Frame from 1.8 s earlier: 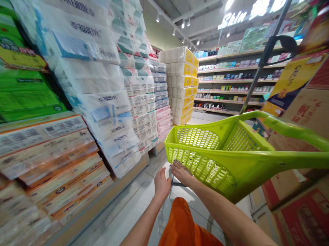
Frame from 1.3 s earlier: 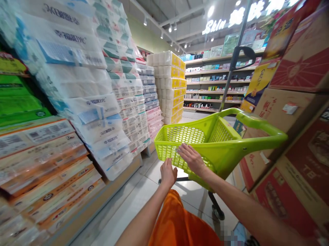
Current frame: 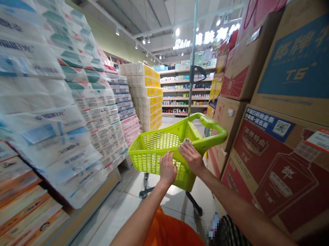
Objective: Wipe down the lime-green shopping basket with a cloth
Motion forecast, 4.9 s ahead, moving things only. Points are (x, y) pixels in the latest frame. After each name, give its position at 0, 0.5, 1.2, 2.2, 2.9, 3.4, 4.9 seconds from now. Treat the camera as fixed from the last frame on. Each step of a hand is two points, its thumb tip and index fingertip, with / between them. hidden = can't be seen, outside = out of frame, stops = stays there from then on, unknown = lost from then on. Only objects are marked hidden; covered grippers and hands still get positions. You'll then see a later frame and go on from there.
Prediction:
lime-green shopping cart: (169, 149) (168, 148) (169, 144) (175, 144) (177, 144) (180, 142) (172, 143)
small pale cloth: (187, 144) (198, 157) (204, 133) (209, 129) (206, 131) (184, 143) (177, 143)
left hand: (173, 165)/(173, 154) (175, 164)/(176, 152) (179, 159)/(180, 144) (187, 156)/(182, 143) (174, 160)/(172, 147) (175, 164)/(173, 150) (161, 163)/(162, 153)
right hand: (185, 158)/(178, 154) (204, 159)/(195, 155) (207, 137)/(200, 135) (204, 136)/(200, 134) (200, 139)/(196, 135) (189, 147)/(182, 143) (176, 148)/(170, 147)

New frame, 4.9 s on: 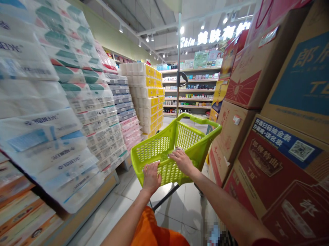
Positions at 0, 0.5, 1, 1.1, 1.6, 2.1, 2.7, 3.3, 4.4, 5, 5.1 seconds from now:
lime-green shopping cart: (171, 152) (168, 156) (168, 159) (167, 157) (168, 159) (169, 161) (168, 164) (172, 165) (175, 157) (178, 160) (178, 162)
small pale cloth: (176, 152) (214, 132) (211, 139) (200, 143) (188, 154) (175, 158) (153, 168) (137, 169) (166, 159) (160, 162) (148, 164)
left hand: (158, 174)/(160, 163) (148, 167)/(148, 164) (144, 160)/(147, 158) (148, 160)/(151, 157) (185, 156)/(187, 153) (176, 157)/(180, 154) (165, 171)/(169, 165) (145, 171)/(149, 164) (171, 164)/(176, 157) (161, 169)/(166, 163) (155, 170)/(159, 163)
right hand: (175, 158)/(169, 156) (212, 137)/(207, 134) (205, 145)/(200, 142) (195, 150)/(190, 147) (196, 145)/(195, 140) (198, 153)/(196, 149) (202, 153)/(200, 151) (206, 149)/(206, 152) (206, 149)/(207, 151) (211, 152)/(212, 147) (211, 154)/(211, 147)

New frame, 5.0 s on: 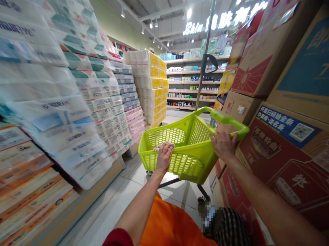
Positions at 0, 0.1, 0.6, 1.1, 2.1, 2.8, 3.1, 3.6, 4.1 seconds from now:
lime-green shopping cart: (181, 146) (181, 148) (179, 151) (180, 151) (177, 149) (175, 151) (175, 150) (177, 150) (178, 144)
small pale cloth: (163, 147) (152, 149) (143, 151) (156, 150) (179, 148) (228, 135) (207, 144) (227, 134) (234, 128)
left hand: (164, 153)/(169, 148) (159, 154)/(163, 148) (153, 155)/(157, 149) (160, 157)/(164, 151) (169, 160)/(168, 147) (169, 161)/(170, 148) (169, 161)/(170, 148) (172, 161)/(171, 147) (175, 158)/(173, 145)
right hand: (212, 138)/(213, 135) (212, 140)/(213, 134) (210, 143)/(210, 136) (211, 143)/(211, 137) (179, 150)/(176, 148) (227, 138)/(221, 135) (219, 144)/(211, 140) (226, 134)/(227, 132) (226, 131)/(226, 127)

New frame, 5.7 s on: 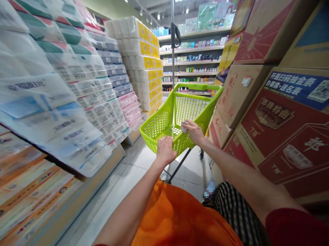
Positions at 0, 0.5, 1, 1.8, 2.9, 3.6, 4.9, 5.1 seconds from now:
lime-green shopping cart: (177, 123) (185, 125) (187, 125) (190, 125) (191, 123) stops
small pale cloth: (185, 127) (203, 140) (203, 142) (189, 143) (188, 141) (188, 164) (195, 155) (204, 139)
left hand: (175, 151)/(173, 139) (188, 152)/(190, 142) (181, 151)/(181, 137) (171, 151)/(175, 134) (175, 156)/(173, 156) unknown
right hand: (189, 127)/(182, 127) (206, 142)/(199, 139) (206, 146)/(199, 140) (193, 147)/(186, 141) (186, 151)/(179, 151) (186, 171)/(186, 157) (196, 159)/(188, 153) (204, 156)/(196, 148)

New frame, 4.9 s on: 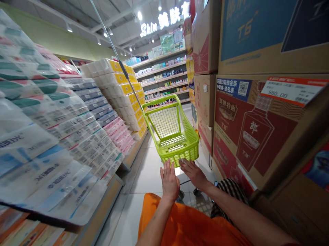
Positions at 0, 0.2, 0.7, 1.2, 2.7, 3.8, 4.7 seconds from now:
small pale cloth: (182, 163) (186, 145) (198, 152) (199, 152) (172, 166) (185, 159) (196, 141)
left hand: (172, 176)/(173, 162) (174, 169)/(175, 155) (174, 170)/(175, 153) (174, 170)/(175, 153) (165, 178)/(161, 162) (172, 172)/(170, 156) (174, 169)/(172, 152)
right hand: (185, 166)/(176, 163) (191, 161)/(181, 156) (201, 157)/(191, 150) (202, 157)/(194, 149) (174, 172)/(166, 168) (189, 165)/(180, 159) (202, 156)/(193, 147)

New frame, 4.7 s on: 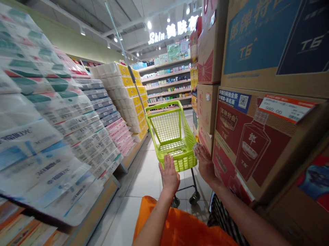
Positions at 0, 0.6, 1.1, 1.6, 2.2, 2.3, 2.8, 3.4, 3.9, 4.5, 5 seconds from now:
small pale cloth: (197, 149) (177, 154) (192, 148) (197, 147) (174, 156) (176, 155) (182, 152) (180, 155) (182, 158) (192, 150) (191, 153)
left hand: (173, 174)/(173, 158) (167, 173)/(167, 158) (167, 175)/(166, 158) (169, 175)/(166, 159) (165, 175)/(163, 159) (165, 175)/(163, 159) (161, 173)/(161, 159) (163, 175)/(161, 159) (166, 175)/(165, 159) stops
right hand: (202, 164)/(194, 154) (183, 159)/(176, 153) (190, 158)/(183, 151) (194, 156)/(187, 148) (179, 162)/(172, 156) (181, 162)/(174, 156) (183, 161)/(175, 154) (182, 163)/(174, 156) (187, 163)/(178, 157) (192, 158)/(184, 151) (193, 158)/(186, 150)

